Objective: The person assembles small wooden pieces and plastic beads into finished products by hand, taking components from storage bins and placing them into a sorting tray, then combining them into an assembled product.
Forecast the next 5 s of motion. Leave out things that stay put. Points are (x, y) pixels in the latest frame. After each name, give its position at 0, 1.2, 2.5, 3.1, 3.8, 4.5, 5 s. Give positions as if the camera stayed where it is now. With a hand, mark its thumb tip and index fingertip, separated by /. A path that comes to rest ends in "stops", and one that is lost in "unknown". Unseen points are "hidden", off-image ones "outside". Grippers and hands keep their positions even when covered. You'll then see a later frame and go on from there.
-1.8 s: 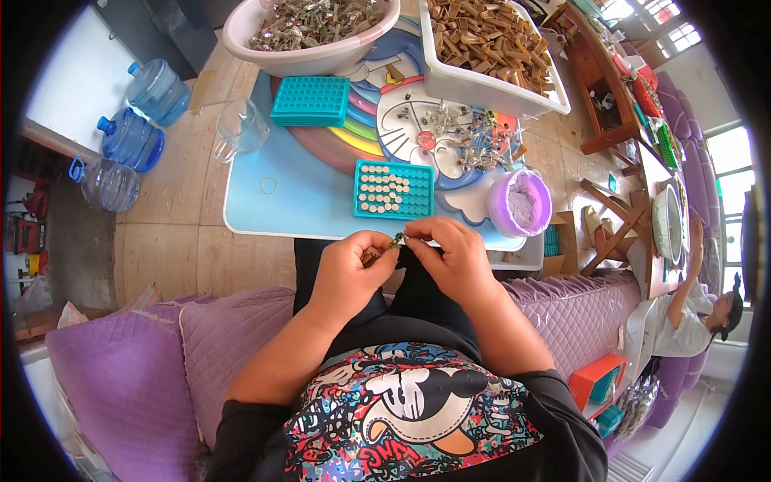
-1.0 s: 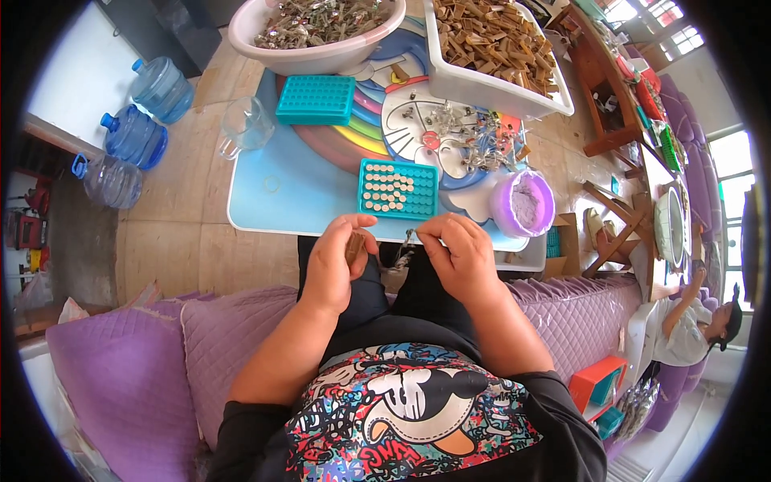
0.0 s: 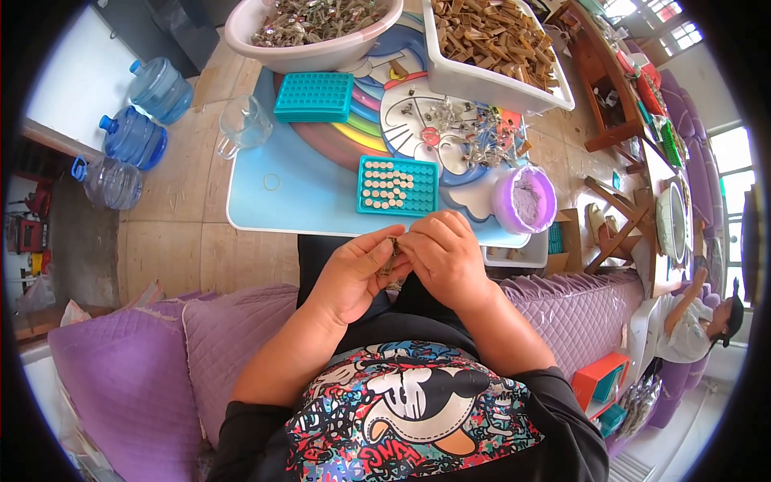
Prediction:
brown plastic casing half: (390, 255) (373, 237) (376, 235) (375, 233) (382, 242) (384, 243) (378, 236)
small LED module with clear loop strap: (394, 257) (377, 247) (381, 249) (379, 242) (388, 263) stops
left hand: (384, 241)/(403, 230) (364, 222)/(364, 206) (364, 220)/(362, 205) (368, 223)/(368, 208) (373, 231)/(381, 219) (377, 233)/(386, 225) (368, 226)/(381, 223)
right hand: (411, 249)/(409, 241) (384, 256)/(393, 214) (389, 260)/(396, 247) (387, 267)/(379, 250) (402, 246)/(400, 233) (398, 247)/(394, 233) (408, 208)/(405, 200)

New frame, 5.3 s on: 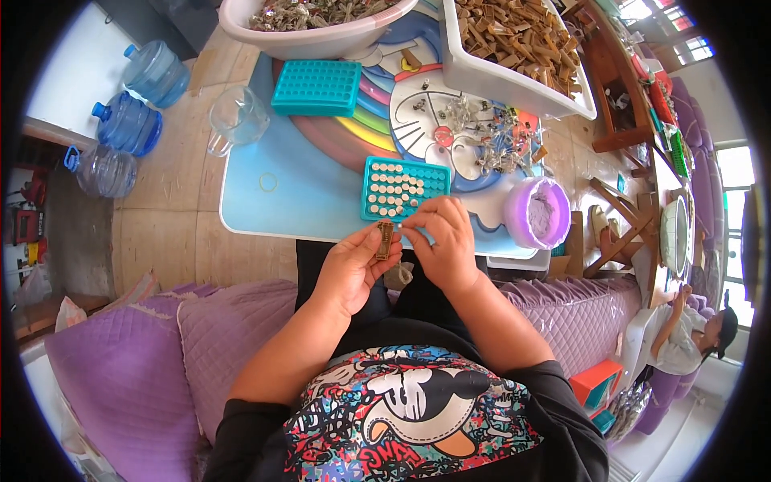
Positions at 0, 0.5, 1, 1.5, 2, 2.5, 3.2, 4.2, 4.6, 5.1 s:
small LED module with clear loop strap: (396, 268) (399, 266) (400, 266) (403, 270) (397, 271) (394, 269) (399, 276) (398, 271) (403, 266) (411, 281)
silver button battery: hidden hidden (412, 208) (396, 232) (388, 235) (386, 233) hidden hidden hidden hidden
left hand: (374, 231)/(388, 225) (381, 233)/(392, 225) (380, 229)/(393, 222) (383, 231)/(395, 224) (379, 232)/(390, 224) (375, 230)/(387, 223) (383, 237)/(395, 230) (374, 224)/(385, 215) (377, 217)/(391, 210) (377, 223)/(400, 215)
right hand: (408, 230)/(411, 223) (421, 222)/(419, 212) (421, 212)/(422, 206) (408, 237)/(408, 229) (418, 208)/(415, 197) (408, 215)/(407, 207) (403, 239)/(401, 233) (505, 47)/(509, 33) (503, 15)/(506, 14) (410, 234)/(401, 220)

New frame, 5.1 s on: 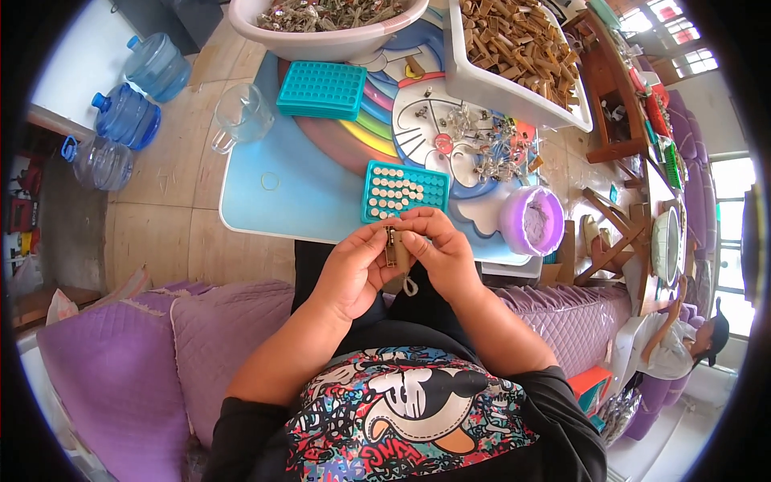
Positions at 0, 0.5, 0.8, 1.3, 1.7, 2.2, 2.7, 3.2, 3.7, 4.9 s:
brown plastic casing half: (390, 248) (393, 254) (398, 255) (398, 257) (399, 251) (410, 258) (400, 276) (397, 267) (394, 267) (404, 275)
small LED module with clear loop strap: (408, 283) (406, 298) (405, 299) (405, 299) (397, 296) (395, 305) (393, 313) (395, 309) (394, 309) (406, 318)
brown plastic casing cover: (402, 251) (405, 257) (403, 252) (401, 254) (401, 248) (411, 255) (401, 274) (398, 264) (395, 264) (404, 273)
left hand: (377, 227)/(399, 219) (383, 238)/(404, 230) (386, 242)/(407, 229) (386, 242)/(408, 229) (402, 257)/(406, 228) (403, 268)/(395, 257) (397, 261)/(411, 265) (392, 251)/(407, 253) (390, 250)/(405, 253) (393, 254)/(414, 259)
right hand: (408, 237)/(400, 224) (406, 285)/(408, 234) (397, 282)/(412, 227) (395, 284)/(409, 231) (395, 282)/(409, 232) (426, 255)/(417, 243) (422, 273)/(415, 251) (525, 211)/(528, 209) (538, 207)/(538, 206) (422, 269)/(422, 263)

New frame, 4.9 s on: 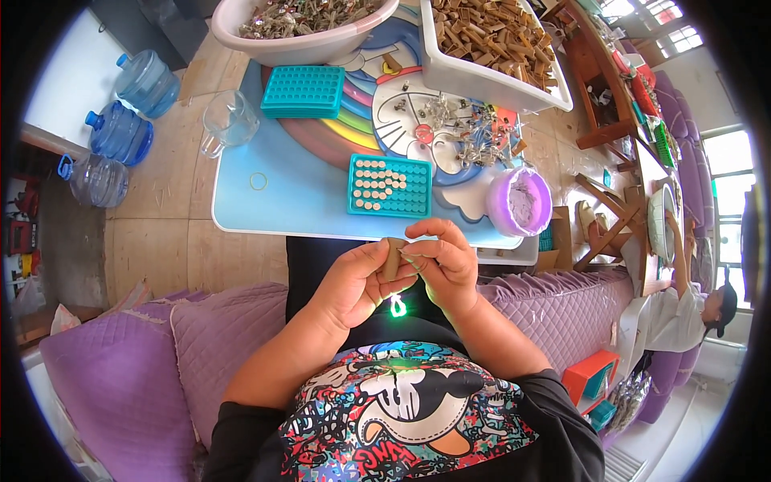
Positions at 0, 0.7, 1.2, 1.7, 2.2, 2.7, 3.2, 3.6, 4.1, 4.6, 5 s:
brown plastic casing half: (392, 261) (392, 262) (394, 262) (495, 281) hidden hidden hidden hidden hidden hidden hidden
small LED module with clear loop strap: (396, 304) (394, 302) (395, 302) (478, 299) hidden hidden hidden hidden hidden hidden hidden
brown plastic casing cover: (392, 259) (392, 259) (394, 260) (496, 280) hidden hidden hidden hidden hidden hidden hidden
left hand: (379, 241)/(401, 246) (381, 243)/(403, 248) (383, 242)/(404, 249) (363, 226)/(382, 223) (351, 224)/(363, 220) (358, 221)/(371, 219) (354, 219)/(366, 218) (358, 219)/(370, 216) (355, 218)/(368, 212) (347, 215)/(360, 214) (351, 212)/(371, 202)
right hand: (409, 255)/(408, 248) (409, 254)/(410, 248) (409, 257)/(409, 250) (509, 272)/(504, 255) (514, 245)/(516, 241) (551, 96)/(553, 90) (469, 54)/(463, 48) (483, 44)/(484, 44) (382, 235)/(385, 219) (427, 102)/(433, 101) (416, 176)/(415, 179)

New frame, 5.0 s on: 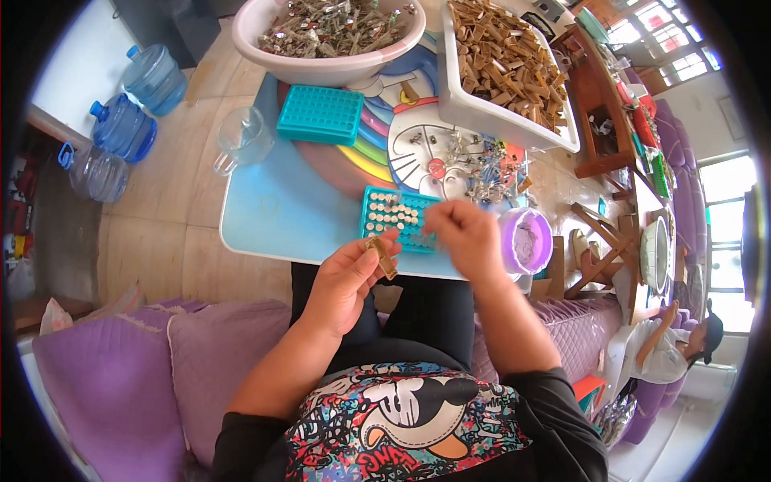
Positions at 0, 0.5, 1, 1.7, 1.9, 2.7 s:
brown plastic casing half: (383, 257) (383, 295) (379, 318) (383, 325) (383, 319) (393, 307)
small LED module with clear loop strap: (416, 231) (385, 276) (398, 300) (402, 306) (405, 301) (393, 296)
left hand: (368, 249)/(386, 238) (374, 290)/(392, 279) (366, 307)/(393, 312) (371, 310)/(393, 315) (369, 309)/(396, 307) (386, 295)/(404, 279)
right hand: (431, 215)/(430, 217) (424, 275)/(422, 265) (414, 296)/(411, 288) (418, 305)/(417, 298) (419, 303)/(423, 298) (409, 301)/(414, 293)

